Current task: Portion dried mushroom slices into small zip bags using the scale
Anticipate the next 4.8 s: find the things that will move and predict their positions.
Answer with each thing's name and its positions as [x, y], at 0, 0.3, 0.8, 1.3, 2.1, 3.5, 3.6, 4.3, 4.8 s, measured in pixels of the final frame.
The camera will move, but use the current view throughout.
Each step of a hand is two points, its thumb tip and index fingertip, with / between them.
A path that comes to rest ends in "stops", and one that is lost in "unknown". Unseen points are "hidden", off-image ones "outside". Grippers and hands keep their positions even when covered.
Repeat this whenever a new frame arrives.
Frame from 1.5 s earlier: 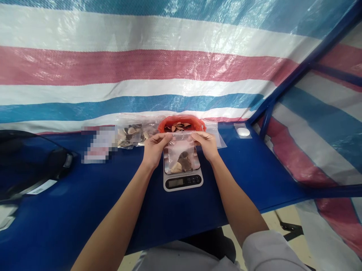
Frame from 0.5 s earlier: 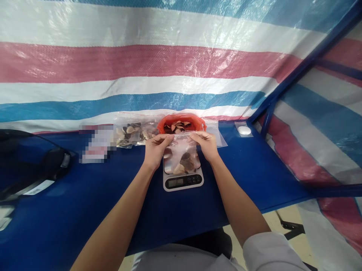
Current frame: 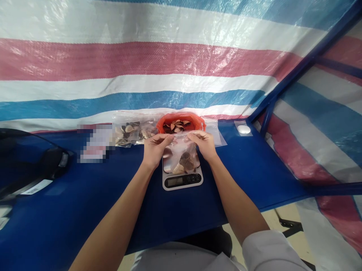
left hand: [174, 137]/[173, 138] [176, 137]/[174, 137] [176, 138]/[173, 141] [181, 135]/[178, 136] [182, 138]/[179, 139] [185, 137]/[182, 138] stops

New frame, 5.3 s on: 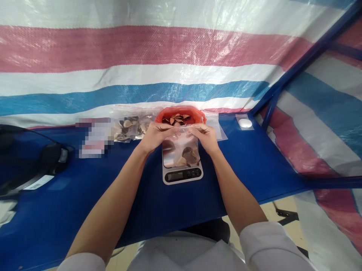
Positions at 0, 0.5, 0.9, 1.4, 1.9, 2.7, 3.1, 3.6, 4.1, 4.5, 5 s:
clear zip bag filled with mushroom slices: [184, 148] [183, 146] [181, 144] [162, 130] [136, 118] [135, 118] [141, 123] stops
left hand: [180, 129]/[178, 134] [176, 128]/[177, 128] [174, 125]/[174, 131] [138, 117]/[142, 118] [126, 126]/[129, 122] [127, 125]/[130, 120] [127, 125]/[132, 120] [141, 129]/[144, 121] [154, 149]/[156, 140] [156, 154]/[156, 143] [156, 153]/[156, 142]
right hand: [189, 128]/[189, 129] [192, 126]/[190, 129] [190, 128]/[187, 129] [166, 128]/[166, 125] [141, 114]/[140, 112] [133, 132]/[131, 123] [134, 131]/[135, 121] [164, 132]/[161, 124] [207, 140]/[203, 133] [203, 143]/[201, 134] [207, 142]/[204, 139]

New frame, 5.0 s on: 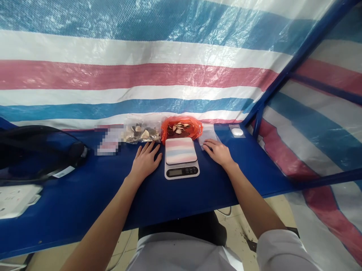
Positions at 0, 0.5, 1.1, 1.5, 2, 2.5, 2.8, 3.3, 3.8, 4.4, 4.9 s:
clear zip bag: [209, 133] [209, 133] [207, 138] [207, 137] [207, 138] [190, 141] [185, 139] [180, 148] [174, 150] stops
left hand: [160, 154]/[160, 145] [160, 154]/[160, 145] [160, 153]/[160, 145] [158, 150]/[159, 146] [172, 133]/[175, 134] [183, 132]/[187, 133] [178, 136]/[178, 134] [179, 138]/[180, 134] [171, 134]/[168, 132] [173, 132]/[172, 140] [174, 136]/[172, 141]
right hand: [204, 146]/[202, 144] [202, 141]/[200, 138] [207, 137]/[204, 136] [211, 136]/[210, 135] [207, 136]/[205, 137] [196, 136]/[193, 136] [198, 135]/[195, 136] [183, 131]/[181, 127] [183, 135]/[182, 131] [178, 140]/[175, 139] [176, 138]/[175, 137]

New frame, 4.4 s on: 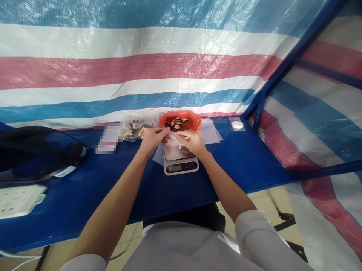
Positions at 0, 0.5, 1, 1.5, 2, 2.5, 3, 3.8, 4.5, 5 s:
clear zip bag: [170, 148] [171, 149] [171, 145] [172, 139] [171, 136] [171, 137] [170, 136] [163, 131] stops
left hand: [171, 128]/[170, 136] [172, 133]/[170, 137] [166, 131]/[163, 135] [183, 143]/[170, 116] [180, 138]/[171, 118] [180, 139]/[173, 119] [181, 135]/[172, 119] [173, 126]/[168, 117] stops
right hand: [176, 136]/[173, 136] [174, 134]/[173, 133] [175, 131]/[175, 134] [173, 126]/[174, 131] [178, 121]/[176, 122] [174, 128]/[173, 132] [169, 127]/[168, 127] [178, 123]/[175, 124] [175, 124]/[176, 123] [175, 124]/[176, 126]

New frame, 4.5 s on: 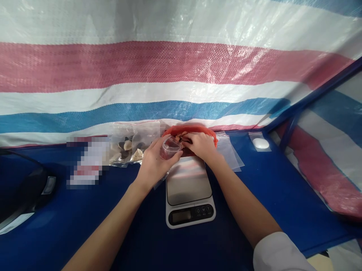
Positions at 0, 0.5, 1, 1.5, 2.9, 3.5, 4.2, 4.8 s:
clear zip bag: [166, 157] [167, 157] [166, 158] [167, 160] [168, 167] [159, 162] [160, 162] [162, 163]
dried mushroom slices: hidden hidden [183, 140] [186, 139] [187, 147] hidden hidden hidden
left hand: [181, 151]/[174, 136] [180, 151]/[174, 136] [179, 151]/[174, 136] [182, 153]/[176, 135] [186, 159]/[179, 136] [177, 153]/[170, 132] [178, 154]/[172, 132] [181, 157]/[176, 135]
right hand: [182, 141]/[183, 138] [183, 140]/[183, 142] [186, 140]/[182, 139] [186, 136]/[184, 138] [180, 151]/[173, 151] [184, 144]/[182, 146] [180, 144]/[177, 143] [179, 143]/[177, 141]

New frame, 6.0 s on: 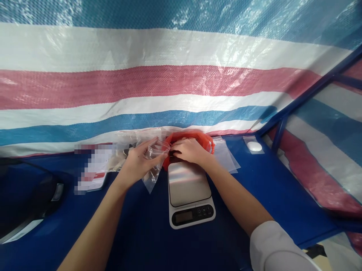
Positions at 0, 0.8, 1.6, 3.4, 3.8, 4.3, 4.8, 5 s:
clear zip bag: [154, 165] [154, 165] [166, 171] [163, 163] [169, 164] [168, 169] [170, 169] [174, 169]
dried mushroom slices: hidden hidden hidden [181, 146] [188, 144] [181, 154] hidden hidden
left hand: [167, 154]/[161, 138] [169, 155]/[162, 138] [182, 164]/[180, 145] [173, 156]/[168, 141] [180, 161]/[176, 141] [182, 163]/[180, 144] [184, 163]/[182, 144] [190, 166]/[186, 144]
right hand: [175, 152]/[170, 153] [173, 151]/[170, 152] [171, 159]/[167, 161] [177, 147]/[173, 146] [183, 147]/[179, 143] [175, 157]/[173, 160] [176, 159]/[174, 162] [182, 161]/[185, 169]

